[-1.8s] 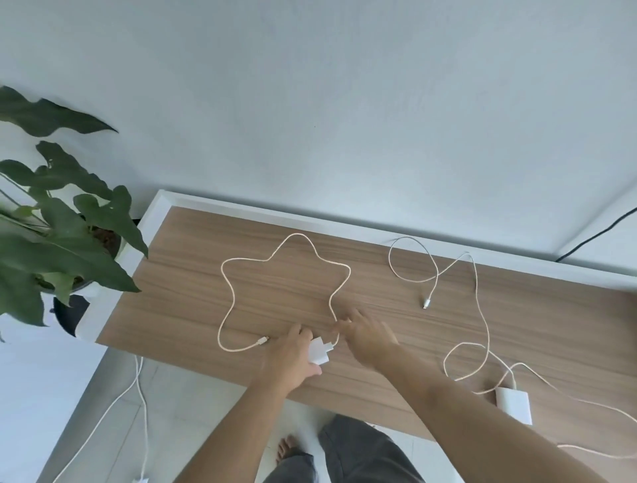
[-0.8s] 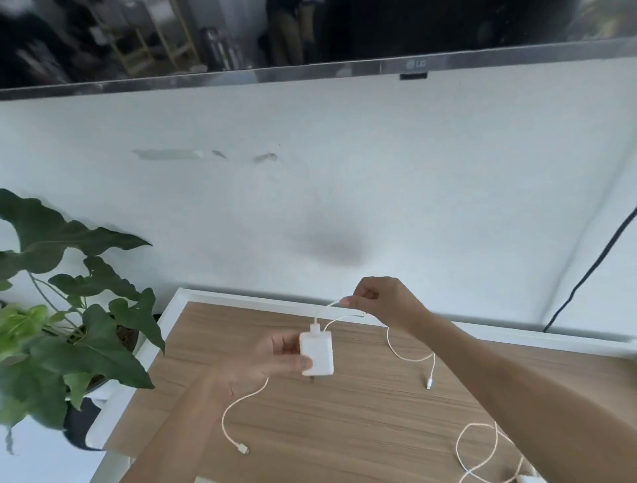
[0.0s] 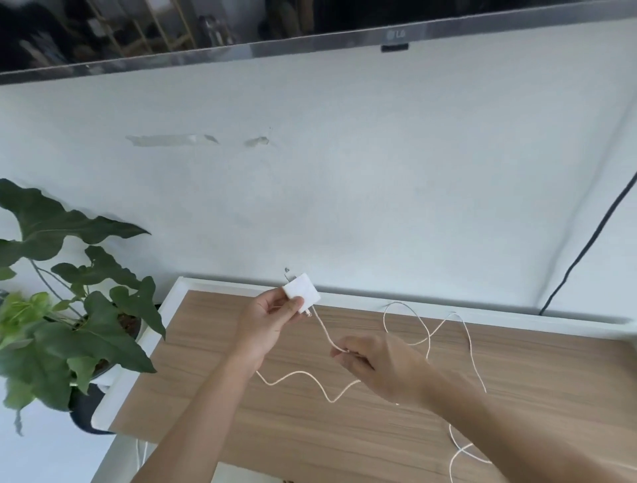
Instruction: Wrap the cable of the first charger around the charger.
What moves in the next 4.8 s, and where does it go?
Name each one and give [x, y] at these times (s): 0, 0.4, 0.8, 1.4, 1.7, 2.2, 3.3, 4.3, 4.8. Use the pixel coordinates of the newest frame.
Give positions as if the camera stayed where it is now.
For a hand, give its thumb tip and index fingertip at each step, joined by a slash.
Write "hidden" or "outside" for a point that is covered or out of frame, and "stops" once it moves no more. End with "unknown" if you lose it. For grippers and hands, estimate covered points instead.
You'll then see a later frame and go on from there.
small white charger with cable: [302, 293] [332, 307] [349, 299] [300, 254] [312, 279] [337, 303] [302, 249] [358, 312] [338, 279]
left hand: [299, 301]/[300, 295] [330, 316]/[329, 310] [339, 311]/[344, 301] [301, 262]/[302, 252] [310, 290]/[311, 279] [333, 314]/[338, 302] [303, 257]/[307, 252] [350, 324]/[356, 310] [332, 293]/[339, 280]
right hand: [338, 352]/[342, 359] [346, 293]/[342, 296] [356, 258]/[375, 266] [345, 322]/[353, 352] [340, 330]/[368, 342] [358, 252]/[353, 265] [367, 327]/[366, 351] [370, 259]/[378, 258] [362, 306]/[360, 325]

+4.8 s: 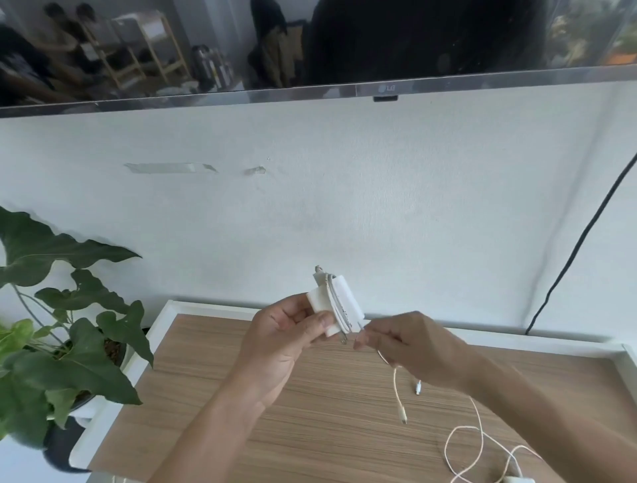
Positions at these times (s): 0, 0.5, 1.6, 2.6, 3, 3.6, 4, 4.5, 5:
small white charger with cable: [335, 305] [332, 306] [367, 329] [358, 306] [345, 294] [347, 295] [347, 292] [342, 288] [345, 283]
left hand: [331, 320]/[337, 306] [331, 314]/[332, 305] [359, 336]/[365, 328] [353, 316]/[358, 302] [346, 305]/[346, 295] [352, 308]/[341, 298] [351, 309]/[337, 298] [343, 303]/[326, 264] [347, 300]/[344, 260]
right hand: [359, 332]/[357, 350] [364, 349]/[394, 359] [379, 279]/[384, 282] [371, 304]/[382, 332] [373, 350]/[393, 362] [389, 316]/[388, 329] [389, 290]/[386, 292] [391, 280]/[386, 284] [380, 290]/[379, 293]

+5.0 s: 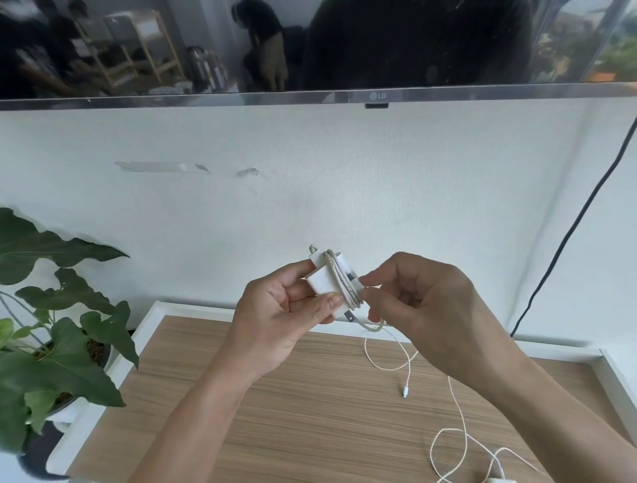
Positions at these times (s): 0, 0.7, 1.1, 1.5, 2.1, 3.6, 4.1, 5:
small white charger with cable: [334, 284] [338, 289] [343, 284] [349, 292] [346, 295] [328, 412] [316, 450] [323, 453]
left hand: [336, 300]/[334, 261] [339, 299]/[319, 272] [342, 296]/[321, 271] [349, 291]/[334, 272] [335, 281]/[336, 273] [323, 405]/[320, 399] [318, 448]/[314, 436] [346, 428]/[338, 430]
right hand: [368, 291]/[367, 294] [367, 301]/[357, 299] [375, 306]/[358, 286] [366, 308]/[381, 281] [361, 327]/[359, 269] [348, 430]/[332, 395] [323, 471]/[311, 456] [418, 480]/[409, 466]

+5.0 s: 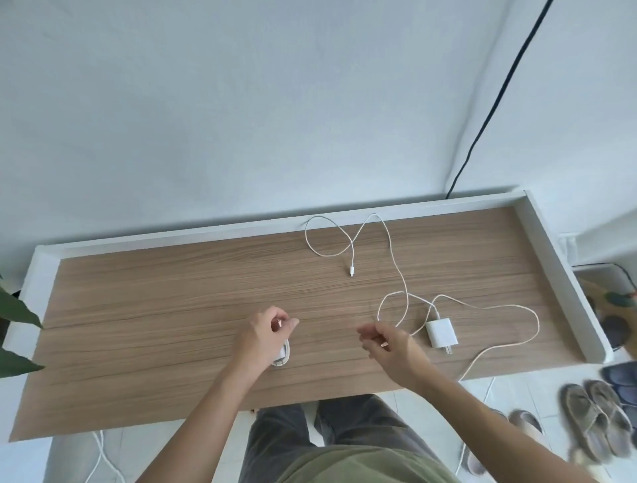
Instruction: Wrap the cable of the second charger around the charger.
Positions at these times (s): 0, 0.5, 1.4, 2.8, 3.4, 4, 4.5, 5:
large white charger with long cable: [441, 333] [448, 332] [426, 317] [343, 286] [315, 207] [323, 226] [350, 222] [297, 183]
left hand: [296, 320]/[288, 324] [397, 332]/[396, 339] [426, 313]/[415, 311] [340, 289]/[346, 273] [316, 225]/[311, 201] [323, 246]/[304, 225] [350, 251]/[340, 213] [302, 208]/[287, 182]
right hand: [367, 343]/[359, 335] [447, 344]/[455, 326] [438, 336]/[433, 322] [400, 172]/[398, 179] [365, 275]/[363, 287] [362, 207]/[352, 216] [366, 163]/[371, 172] [346, 284]/[362, 297]

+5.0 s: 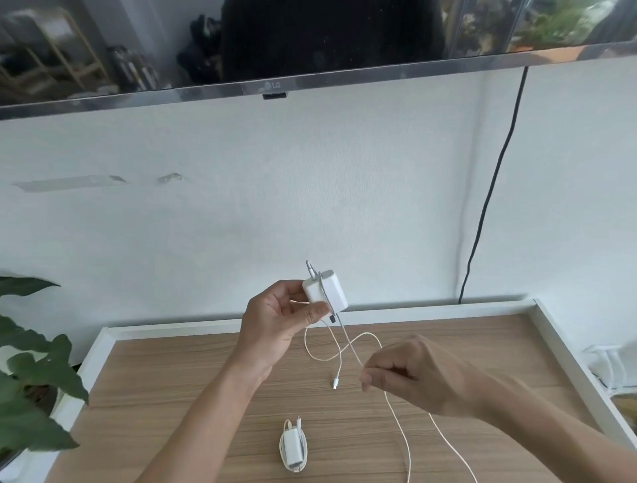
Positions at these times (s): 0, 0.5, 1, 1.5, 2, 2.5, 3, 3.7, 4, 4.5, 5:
large white charger with long cable: [325, 294] [358, 338] [368, 331] [331, 302] [359, 326] [363, 311] [341, 302] [367, 329] [348, 297] [337, 299] [353, 324]
left hand: [327, 310]/[317, 290] [358, 356]/[355, 330] [363, 349]/[366, 317] [331, 312]/[330, 295] [363, 334]/[360, 320] [357, 315]/[364, 302] [342, 308]/[341, 296] [362, 334]/[366, 323] [337, 309]/[348, 296] [338, 302]/[337, 292] [351, 327]/[354, 314]
right hand: [359, 373]/[373, 388] [373, 299]/[366, 305] [382, 300]/[383, 317] [371, 385]/[377, 403] [379, 301]/[374, 309] [382, 289]/[388, 308] [358, 353]/[398, 361] [383, 285]/[386, 293] [374, 307]/[379, 333] [353, 348]/[389, 356] [366, 294]/[366, 303]

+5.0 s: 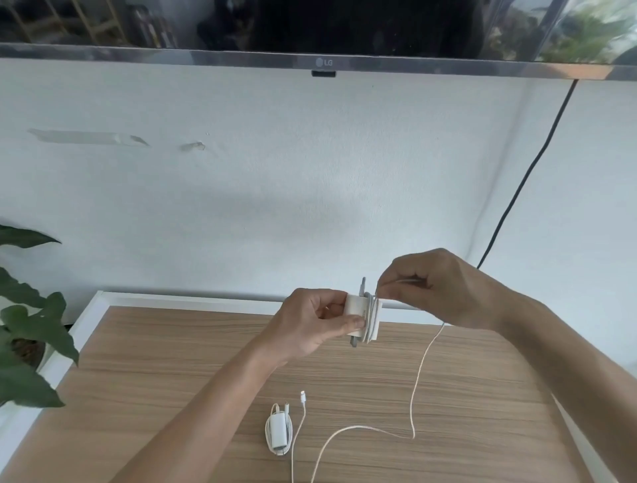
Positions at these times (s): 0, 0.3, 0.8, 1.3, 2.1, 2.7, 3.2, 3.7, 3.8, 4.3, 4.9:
large white charger with long cable: [363, 317] [370, 325] [348, 286] [349, 294] [365, 324] [334, 282] [343, 292] [360, 311] [363, 317] [356, 293] [344, 292]
left hand: [360, 320]/[363, 307] [361, 328]/[368, 316] [342, 292]/[350, 282] [349, 296]/[349, 289] [356, 324]/[364, 313] [332, 287]/[340, 283] [345, 294]/[345, 286] [357, 313]/[362, 305] [357, 317]/[364, 308] [346, 299]/[358, 289] [347, 296]/[345, 286]
right hand: [382, 289]/[381, 298] [382, 290]/[385, 288] [369, 331]/[371, 356] [365, 336]/[403, 345] [374, 286]/[380, 287] [356, 328]/[359, 351] [361, 324]/[392, 337] [371, 280]/[373, 279] [374, 279]/[378, 276] [370, 298]/[379, 324] [368, 313]/[374, 334]

